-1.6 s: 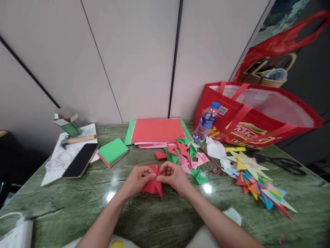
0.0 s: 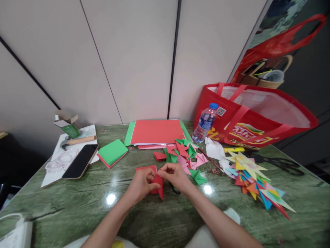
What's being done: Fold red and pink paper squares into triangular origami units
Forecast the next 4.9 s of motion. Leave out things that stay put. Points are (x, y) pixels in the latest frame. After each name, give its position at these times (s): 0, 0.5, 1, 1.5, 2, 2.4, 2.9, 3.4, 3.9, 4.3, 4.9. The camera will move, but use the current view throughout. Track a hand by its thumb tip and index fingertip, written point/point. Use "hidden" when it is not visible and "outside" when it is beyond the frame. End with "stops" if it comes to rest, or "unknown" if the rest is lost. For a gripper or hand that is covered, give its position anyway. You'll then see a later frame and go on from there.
red folded origami paper: (158, 184) (157, 183) (158, 183) (157, 184) (156, 185) (157, 185) (156, 186) (156, 185) (148, 178) (147, 176) (153, 181)
left hand: (160, 186)/(156, 182) (159, 185)/(156, 182) (161, 186)/(157, 182) (162, 184)/(154, 182) (160, 179)/(154, 181) (161, 181)/(152, 184) (156, 173)/(154, 178) (155, 171)/(153, 177) (145, 162)/(142, 168) (137, 158)/(135, 163) (154, 170)/(154, 166)
right hand: (158, 173)/(159, 175) (158, 171)/(156, 171) (159, 169)/(157, 173) (157, 173)/(157, 169) (156, 176)/(156, 172) (156, 177)/(159, 169) (155, 179)/(155, 176) (158, 176)/(158, 179) (160, 177)/(159, 180) (158, 173)/(159, 175) (153, 179)/(160, 175)

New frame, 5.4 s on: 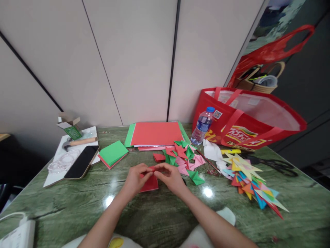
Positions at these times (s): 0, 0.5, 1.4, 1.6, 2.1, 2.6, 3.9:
red folded origami paper: (152, 174) (152, 177) (150, 184) (150, 185) (152, 184) (151, 183) (148, 181)
left hand: (154, 173)/(156, 174) (154, 177)/(156, 182) (156, 177)/(156, 182) (156, 177)/(156, 183) (156, 175)/(154, 177) (154, 170)/(152, 172) (151, 169)/(147, 170)
right hand: (154, 174)/(154, 171) (157, 175)/(155, 178) (155, 175)/(156, 174) (156, 172)/(155, 174) (155, 172)/(153, 173) (156, 173)/(154, 171) (156, 176)/(152, 173)

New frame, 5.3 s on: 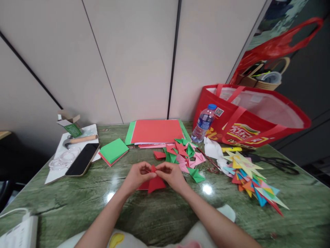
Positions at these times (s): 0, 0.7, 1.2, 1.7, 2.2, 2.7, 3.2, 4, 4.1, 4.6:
red folded origami paper: (155, 180) (156, 184) (156, 181) (154, 181) (154, 180) (156, 179) (158, 179) (161, 185) stops
left hand: (157, 175)/(153, 172) (155, 179)/(155, 172) (153, 176)/(153, 174) (153, 170)/(154, 171) (153, 170)/(157, 171) (157, 173)/(158, 172) (156, 170)/(155, 171) (154, 171)/(154, 176) (154, 171)/(154, 176) (155, 175)/(154, 179)
right hand: (155, 173)/(155, 171) (155, 175)/(155, 173) (156, 173)/(156, 171) (157, 172)/(157, 170) (156, 171)/(157, 170) (156, 170)/(158, 170) (156, 172)/(156, 169) (155, 176)/(155, 174) (155, 177)/(155, 174) (155, 180)/(155, 177)

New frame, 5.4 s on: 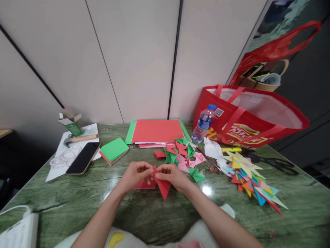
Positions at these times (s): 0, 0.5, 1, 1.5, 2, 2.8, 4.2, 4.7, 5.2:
red folded origami paper: (162, 184) (166, 187) (166, 187) (161, 184) (161, 184) (160, 184) (151, 183) (150, 184) (150, 185)
left hand: (155, 170)/(155, 174) (156, 175)/(156, 180) (157, 176)/(156, 180) (153, 172)/(153, 174) (155, 172)/(153, 175) (156, 171)/(153, 175) (158, 172)/(159, 176) (158, 176)/(159, 182) (159, 178)/(160, 182)
right hand: (156, 176)/(155, 175) (157, 182)/(157, 181) (157, 181)/(157, 181) (154, 179)/(154, 178) (154, 180)/(154, 179) (153, 179)/(155, 180) (158, 167)/(155, 164) (159, 172)/(154, 170) (159, 173)/(154, 171)

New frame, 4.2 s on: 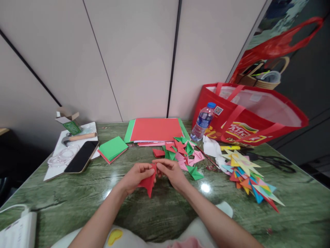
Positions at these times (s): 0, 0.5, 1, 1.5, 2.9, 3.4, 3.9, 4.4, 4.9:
right hand: (157, 166)/(153, 163) (157, 171)/(152, 168) (157, 172)/(152, 170) (157, 172)/(153, 171) (158, 166)/(155, 164) (158, 167)/(155, 166) stops

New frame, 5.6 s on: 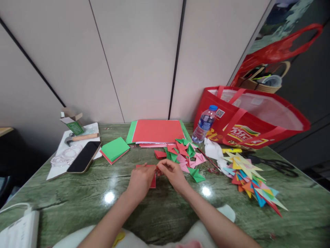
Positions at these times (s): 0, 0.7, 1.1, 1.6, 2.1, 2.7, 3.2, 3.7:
red folded origami paper: (152, 172) (157, 180) (156, 177) (152, 174) (155, 170) (155, 167) stops
left hand: (157, 173)/(160, 175) (159, 171)/(157, 176) (159, 171)/(158, 173) (156, 170)/(152, 172) (156, 168)/(157, 173) (161, 172)/(159, 171) (161, 177)/(163, 168) (161, 174)/(161, 171)
right hand: (159, 165)/(158, 168) (160, 167)/(158, 161) (159, 170)/(157, 169) (157, 178)/(155, 171) (156, 174)/(162, 170) (157, 170)/(157, 168) (159, 168)/(156, 164) (158, 172)/(157, 167)

